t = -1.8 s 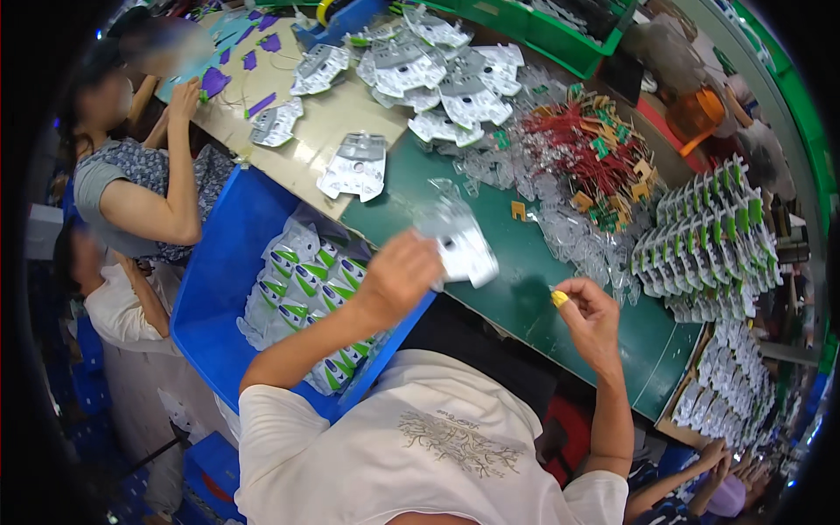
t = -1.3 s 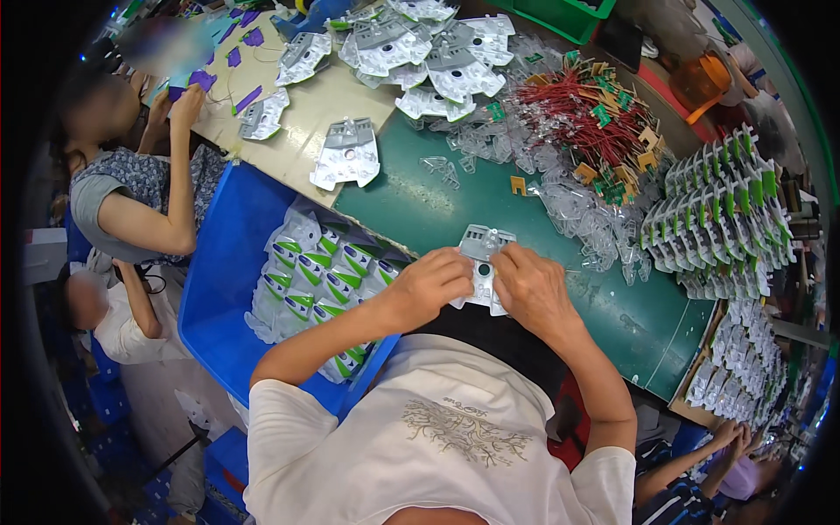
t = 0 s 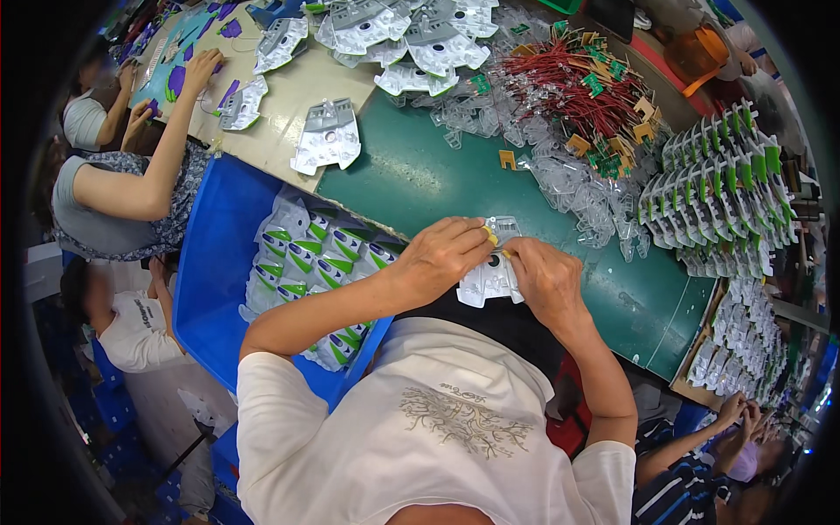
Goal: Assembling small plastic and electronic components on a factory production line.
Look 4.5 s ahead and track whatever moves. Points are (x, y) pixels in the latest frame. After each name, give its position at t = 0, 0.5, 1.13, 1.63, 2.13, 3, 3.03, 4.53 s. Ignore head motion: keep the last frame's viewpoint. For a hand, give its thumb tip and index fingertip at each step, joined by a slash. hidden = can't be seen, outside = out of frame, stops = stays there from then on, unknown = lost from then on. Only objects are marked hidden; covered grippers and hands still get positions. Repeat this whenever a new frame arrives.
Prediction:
white and grey plastic shell: (492, 265) (497, 263) (503, 262) (503, 267) (668, 307) stops
small circuit board with LED wire: hidden hidden (481, 278) (475, 282) (648, 308) hidden hidden hidden
small circuit board with LED wire: (507, 159) (507, 159) (507, 159) (507, 159) (507, 159) (505, 128) (506, 133) (513, 238)
left hand: (474, 260)/(488, 245) (483, 253)/(506, 213) (483, 255)/(517, 216) (474, 249)/(505, 222) (491, 243)/(504, 231) (499, 252)/(506, 244) (498, 251)/(505, 244) (507, 249)/(509, 228)
right hand: (514, 257)/(512, 250) (508, 285)/(517, 256) (507, 297)/(502, 282) (534, 288)/(541, 274) (662, 337)/(668, 333) (503, 123)/(511, 127) (507, 132)/(512, 133) (520, 252)/(515, 240)

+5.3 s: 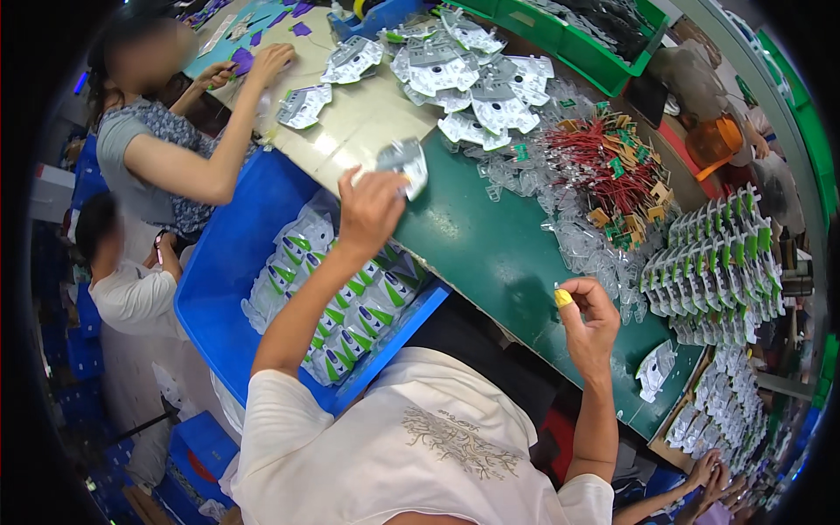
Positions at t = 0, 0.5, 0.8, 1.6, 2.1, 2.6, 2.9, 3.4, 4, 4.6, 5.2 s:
white and grey plastic shell: (402, 168) (511, 288) (508, 292) (506, 303) (508, 303) (511, 306) (513, 305) (515, 309) (519, 313) (662, 373) (662, 373)
small circuit board with LED wire: (556, 286) hidden hidden hidden hidden hidden hidden (507, 322) (502, 320) (659, 370) (659, 370)
clear plastic lens piece: hidden hidden hidden (470, 242) (519, 278) (521, 281) hidden hidden hidden hidden hidden
left hand: (398, 198)/(404, 184) (491, 322)/(500, 302) (498, 281)/(505, 264) (467, 235)/(471, 221) (486, 297)/(504, 283) (498, 301)/(507, 290) (503, 299)/(522, 278) (499, 303)/(543, 278) (501, 291)/(538, 266) (496, 266)/(507, 233) (506, 278)/(517, 260)
right hand: (559, 296)/(561, 293) (530, 296)/(532, 288) (525, 298)/(527, 290) (530, 314)/(522, 295) (532, 311)/(522, 295) (535, 304)/(539, 294) (522, 330)/(532, 304) (534, 337)/(529, 321) (542, 334)/(551, 324) (650, 399)/(658, 397) (618, 257)/(627, 246)

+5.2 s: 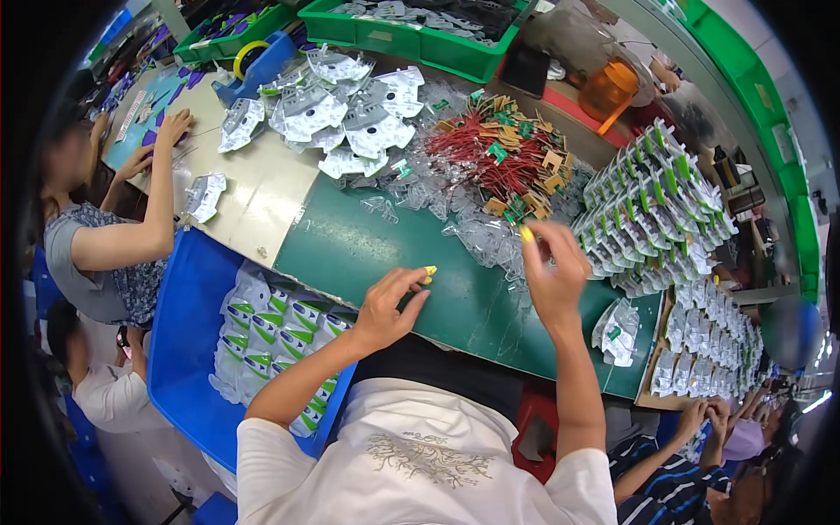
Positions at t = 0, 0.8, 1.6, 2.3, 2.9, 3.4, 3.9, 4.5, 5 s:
white and grey plastic shell: (203, 197) (203, 197) (203, 197) (203, 197) (357, 266) (411, 303) (422, 306) (426, 312) (428, 312)
small circuit board with LED wire: hidden (476, 270) (479, 297) (489, 276) (484, 304) hidden hidden hidden hidden
clear plastic lens piece: (379, 207) (379, 207) (379, 207) (379, 207) (379, 207) (379, 207) (395, 247) (433, 283) hidden
left hand: (424, 293)/(427, 273) (421, 265)/(429, 241) (454, 296)/(449, 285) (354, 239)/(341, 207) (353, 297)/(356, 278) (409, 330)/(414, 317) (375, 260)/(385, 241) (407, 308)/(421, 292) (420, 311)/(428, 293)
right hand: (527, 239)/(532, 227) (513, 297)/(503, 281) (479, 300)/(475, 288) (483, 281)/(482, 277) (471, 307)/(468, 299) (431, 309)/(429, 299) (452, 312)/(442, 297) (456, 312)/(441, 298) (454, 315)/(456, 298)

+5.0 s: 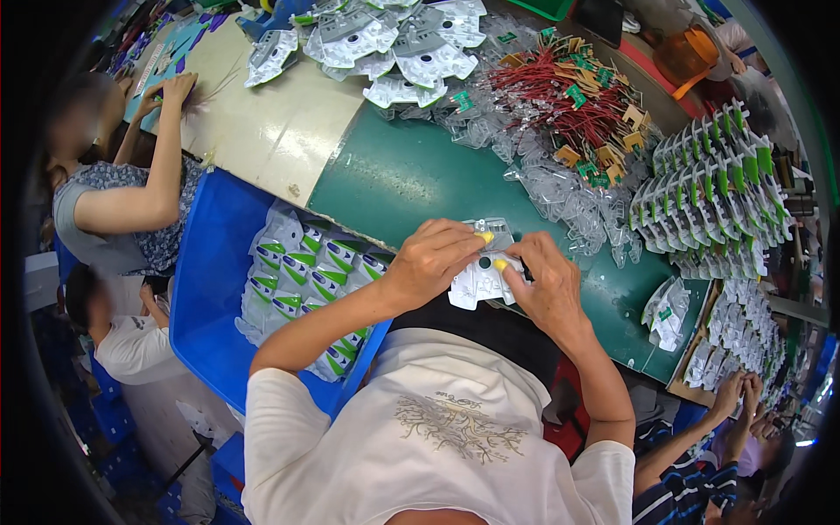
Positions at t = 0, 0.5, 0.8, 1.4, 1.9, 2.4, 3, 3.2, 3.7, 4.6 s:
white and grey plastic shell: (484, 265) (489, 266) (491, 265) (489, 267) (490, 264) (499, 267) (678, 317) stops
bundle of red wires with circuit boards: (568, 100) (568, 100) (568, 100) (568, 100) (568, 100) (568, 100) (568, 100) (568, 100) (568, 100) (616, 108)
small circuit board with LED wire: hidden hidden (445, 288) (504, 331) (479, 283) (477, 286) (660, 315) hidden hidden hidden
left hand: (472, 261)/(484, 243) (476, 261)/(510, 229) (477, 259)/(512, 226) (479, 259)/(511, 224) (480, 256)/(514, 221) (478, 257)/(511, 220) (482, 247)/(500, 217) (485, 246)/(501, 220) (487, 250)/(496, 237) (550, 45)/(523, 22)
right hand: (509, 269)/(514, 252) (522, 286)/(517, 266) (516, 298)/(506, 281) (515, 316)/(509, 307) (497, 294)/(493, 275) (534, 293)/(541, 274) (673, 350)/(683, 346) (679, 350)/(690, 349) (553, 136)/(548, 77) (627, 131)/(634, 87)

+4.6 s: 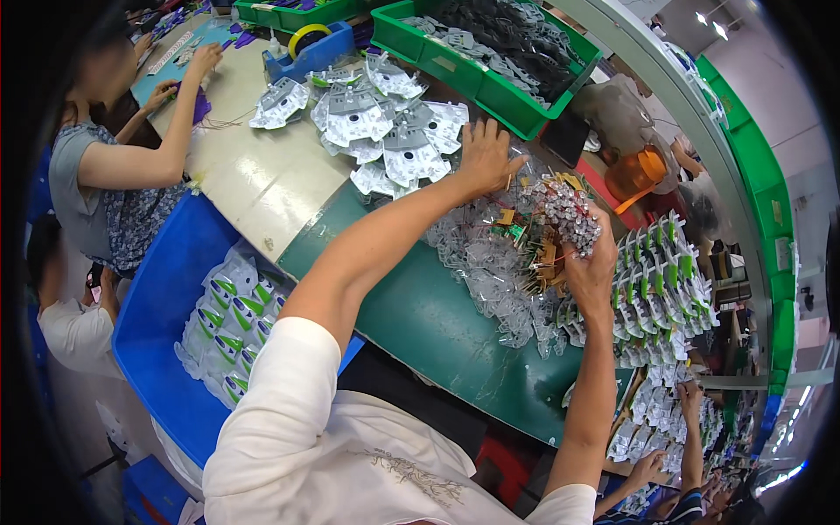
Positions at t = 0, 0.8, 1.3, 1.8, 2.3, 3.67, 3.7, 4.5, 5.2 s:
white and grey plastic shell: (415, 155) (415, 155) (415, 155) (415, 155) (415, 155) (431, 176) (437, 203) (413, 356) (417, 360)
bundle of red wires with circuit boards: (562, 223) (520, 203) (533, 205) stops
small circuit board with LED wire: hidden hidden hidden (437, 306) (437, 355) (505, 341) (509, 342) hidden hidden
left hand: (520, 156)/(502, 131) (462, 263)/(470, 240) (396, 316)/(406, 309) (385, 306)/(395, 284) (406, 320)/(407, 309) (393, 204)/(409, 196) (391, 230)/(407, 222) (401, 324)/(418, 322) (370, 332)/(395, 315)
right hand: (568, 243)/(581, 207) (535, 235)/(540, 199) (436, 303)/(433, 295) (451, 311)/(445, 297) (434, 329)/(429, 311) (500, 348)/(500, 342) (503, 350)/(503, 343) (433, 364)/(429, 352) (440, 370)/(432, 355)

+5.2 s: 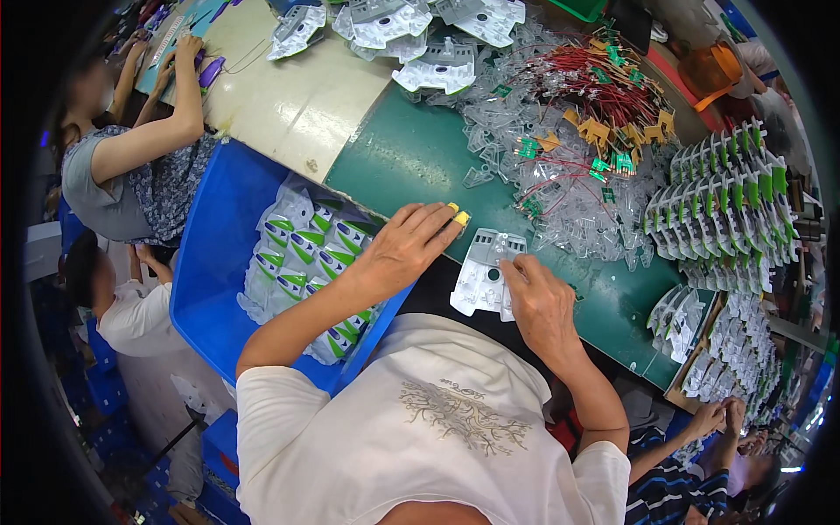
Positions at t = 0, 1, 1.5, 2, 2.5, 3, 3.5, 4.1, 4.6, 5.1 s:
white and grey plastic shell: (490, 273) (495, 279) (499, 275) (501, 280) (504, 282) (511, 289) (697, 330) stops
small circuit board with LED wire: hidden hidden hidden hidden (486, 292) (606, 315) (687, 329) (687, 329) hidden hidden
left hand: (435, 246)/(461, 223) (485, 270)/(491, 258) (487, 269)/(486, 264) (488, 269)/(525, 240) (487, 271)/(523, 239) (479, 258)/(510, 233) (514, 282)/(530, 270) (518, 276)/(528, 270) (517, 282)/(526, 278) (522, 277)/(531, 273)
right hand: (515, 283)/(506, 266) (520, 273)/(523, 263) (519, 284)/(523, 270) (526, 293)/(526, 276) (507, 314)/(504, 299) (529, 304)/(540, 292) (686, 356)/(693, 355) (605, 232)/(611, 216) (611, 181)/(613, 170) (671, 160)/(676, 145)

